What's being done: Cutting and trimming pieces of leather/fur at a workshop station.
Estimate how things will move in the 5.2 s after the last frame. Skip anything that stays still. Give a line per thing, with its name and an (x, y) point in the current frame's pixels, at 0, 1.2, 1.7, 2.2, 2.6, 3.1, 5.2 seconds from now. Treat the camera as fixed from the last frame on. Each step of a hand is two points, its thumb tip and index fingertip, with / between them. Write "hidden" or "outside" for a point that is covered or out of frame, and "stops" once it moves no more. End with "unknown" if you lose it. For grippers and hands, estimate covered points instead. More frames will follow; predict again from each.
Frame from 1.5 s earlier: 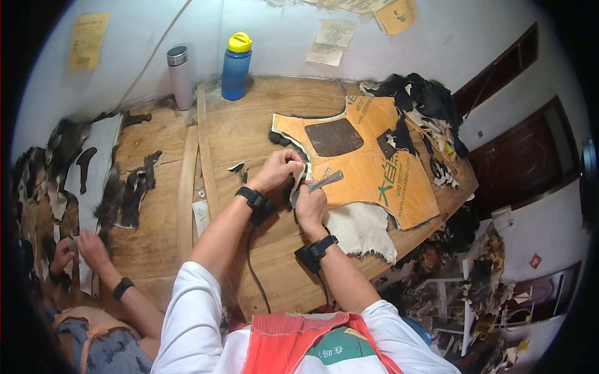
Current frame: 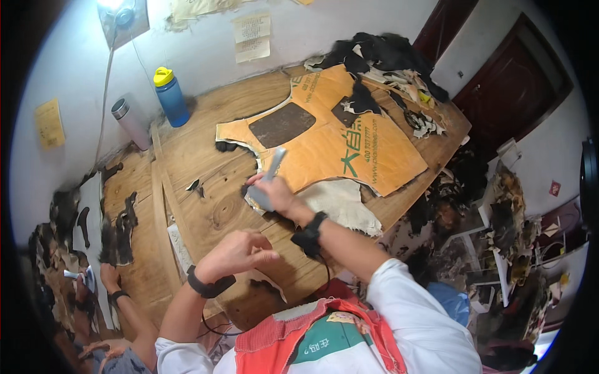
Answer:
grey metal fur knife: (267, 180) (323, 165) (336, 167) (313, 177) (290, 183) (254, 200) (256, 180)
vest-shaped fur pelt: (255, 164) (255, 164) (255, 164) (255, 164) (255, 164) (255, 164) (266, 170)
large white-backed black fur offcut: (342, 204) (311, 226) (308, 221) (310, 219) (314, 216) (341, 204) (352, 182)
left hand: (276, 257)/(270, 252) (350, 201)/(342, 193) (339, 201)/(336, 190) (343, 209)/(343, 191) (345, 206)/(348, 192) (372, 206)/(372, 196) (248, 210)/(248, 213)
right hand: (259, 182)/(254, 183) (322, 179)/(311, 180) (329, 182)/(322, 181) (309, 191)/(300, 192) (289, 199)/(284, 202) (262, 211)/(258, 212) (252, 191)/(247, 195)

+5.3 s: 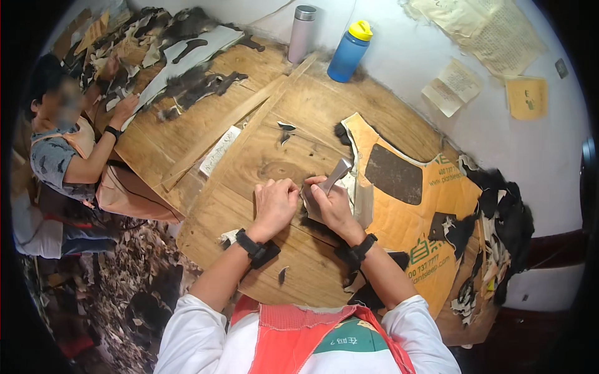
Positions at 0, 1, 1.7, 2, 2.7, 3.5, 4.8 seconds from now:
grey metal fur knife: (329, 181) (336, 204) (368, 182) (389, 207) stops
vest-shaped fur pelt: (344, 185) (327, 189) (332, 199) stops
small white-backed fur patch: hidden hidden hidden (483, 321) (471, 316) (442, 349) (315, 208)
left hand: (297, 191)/(295, 191) (278, 206)/(273, 203) (252, 261)/(265, 245) (229, 278)/(213, 260) (366, 309)/(373, 298) (394, 305)/(396, 295) (286, 234)/(302, 205)
right hand: (316, 185)/(310, 182) (323, 216)/(319, 209) (373, 196)/(377, 186) (424, 246)/(428, 238) (461, 315)/(468, 314) (406, 313)/(406, 305) (310, 221)/(316, 229)

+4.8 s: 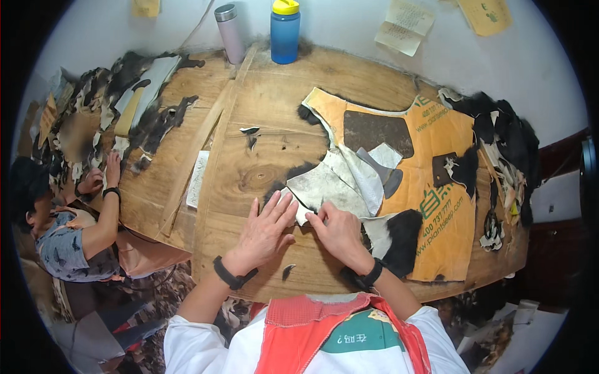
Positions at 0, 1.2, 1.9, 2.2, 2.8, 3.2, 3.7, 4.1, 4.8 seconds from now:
vest-shaped fur pelt: (325, 185) (334, 175) (329, 172) (322, 190) stops
small white-backed fur patch: (299, 210) (320, 206) (339, 145) (328, 160) (283, 257) (284, 228) (300, 233) (326, 278) (298, 275)
left hand: (290, 235)/(295, 203) (282, 199)/(303, 185) (314, 147)/(321, 141) (302, 165)/(312, 155) (273, 234)/(267, 222) (283, 191)/(278, 193) (283, 195)/(277, 194) (312, 250)/(313, 255) (304, 270)/(295, 280)
right hand: (309, 215)/(318, 220) (319, 204)/(311, 189) (339, 171)/(335, 167) (327, 186)/(324, 174) (300, 238)/(306, 225) (313, 216)/(320, 214) (313, 217)/(321, 212) (333, 220)/(338, 214) (294, 223)/(291, 197)

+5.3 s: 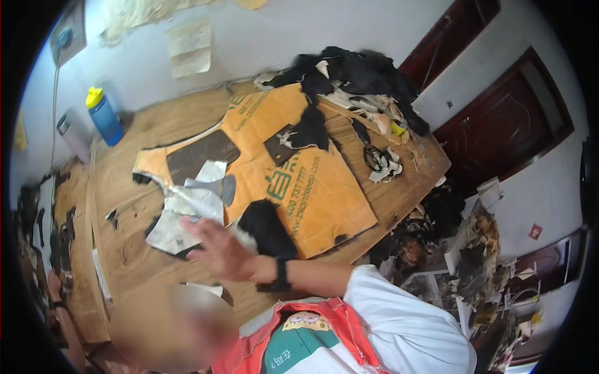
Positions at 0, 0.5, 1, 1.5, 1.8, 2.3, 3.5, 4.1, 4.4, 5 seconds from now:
small white-backed fur patch: (204, 290) (252, 264) (313, 227) (317, 220) (310, 209) (333, 217) hidden hidden hidden hidden
black scissors: (369, 150) (365, 153) (387, 153) (396, 198) (375, 220) (372, 228) (422, 184) (429, 163) stops
long white-backed fur scrap: (384, 171) (384, 171) (384, 171) (384, 171) (384, 171) (384, 171) (384, 171) (385, 170) (397, 172) (383, 192)
left hand: (197, 308)/(199, 308) (223, 290)/(207, 278) (312, 220)/(305, 216) (319, 213)/(310, 210) (314, 210)/(299, 202) (339, 215)/(327, 207) (383, 228)/(375, 226) (364, 188)/(358, 183) (376, 202)/(380, 195) (369, 222)/(370, 216)
right hand: (194, 258)/(185, 223) (373, 166)/(374, 155) (395, 166)/(400, 161) (386, 198)/(380, 200) (371, 233)/(374, 228) (371, 240)/(372, 233) (412, 194)/(418, 192) (389, 160)/(388, 157) (408, 156)/(406, 157) (396, 187)/(393, 184)

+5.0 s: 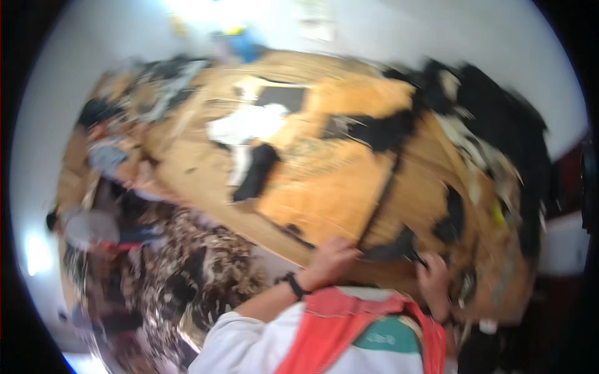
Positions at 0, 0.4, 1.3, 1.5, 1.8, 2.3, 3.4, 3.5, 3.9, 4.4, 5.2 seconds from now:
long white-backed fur scrap: (390, 249) (397, 270) (145, 253) (134, 244) (120, 243) (135, 231) (358, 221) (394, 236) (422, 217) stops
small black fur scrap: (446, 230) (446, 230) (444, 221) (444, 220) (451, 219) (452, 223) (440, 230) (454, 231) (425, 244) (353, 225) (354, 234)
left hand: (350, 260)/(355, 254) (370, 257)/(370, 253) (152, 259)/(148, 251) (145, 253)/(138, 248) (145, 244)/(141, 244) (146, 240)/(142, 236) (286, 236)/(291, 220) (334, 230)/(338, 221) (375, 244)/(379, 232) (340, 228)/(341, 224) (346, 236)/(347, 236)
right hand: (419, 264)/(421, 258) (438, 266)/(440, 260) (440, 221)/(451, 210) (443, 222)/(451, 213) (451, 217)/(458, 214) (459, 213)/(459, 210) (455, 224)/(455, 214) (467, 225)/(467, 216) (433, 237)/(435, 226) (393, 191)/(392, 193) (444, 83)/(445, 82)

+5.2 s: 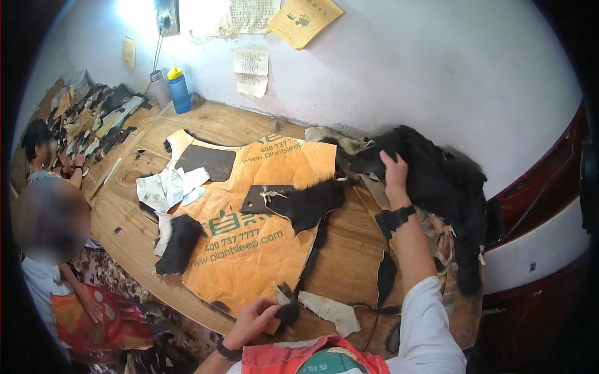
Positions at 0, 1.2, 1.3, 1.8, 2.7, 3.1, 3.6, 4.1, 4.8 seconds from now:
small black fur scrap: (286, 306) hidden hidden hidden hidden (306, 305) stops
broad black fur piece: (374, 159) (307, 314) (313, 311) (314, 318) (318, 316) (357, 289) (380, 249) (306, 237) (306, 236)
left hand: (278, 308)/(279, 307) (285, 318)/(293, 304) (291, 326)/(297, 314) (297, 326)/(303, 314) (286, 319)/(292, 308) (297, 329)/(308, 310) (288, 315)/(297, 306) (272, 302)/(277, 292) (281, 306)/(286, 300)
right hand: (387, 154)/(389, 151) (325, 339)/(332, 335) (331, 340)/(337, 335) (332, 340)/(338, 336) (336, 336)/(340, 335) (393, 290)/(377, 276) (407, 251)/(396, 231) (323, 256)/(326, 250) (467, 213)/(460, 211)

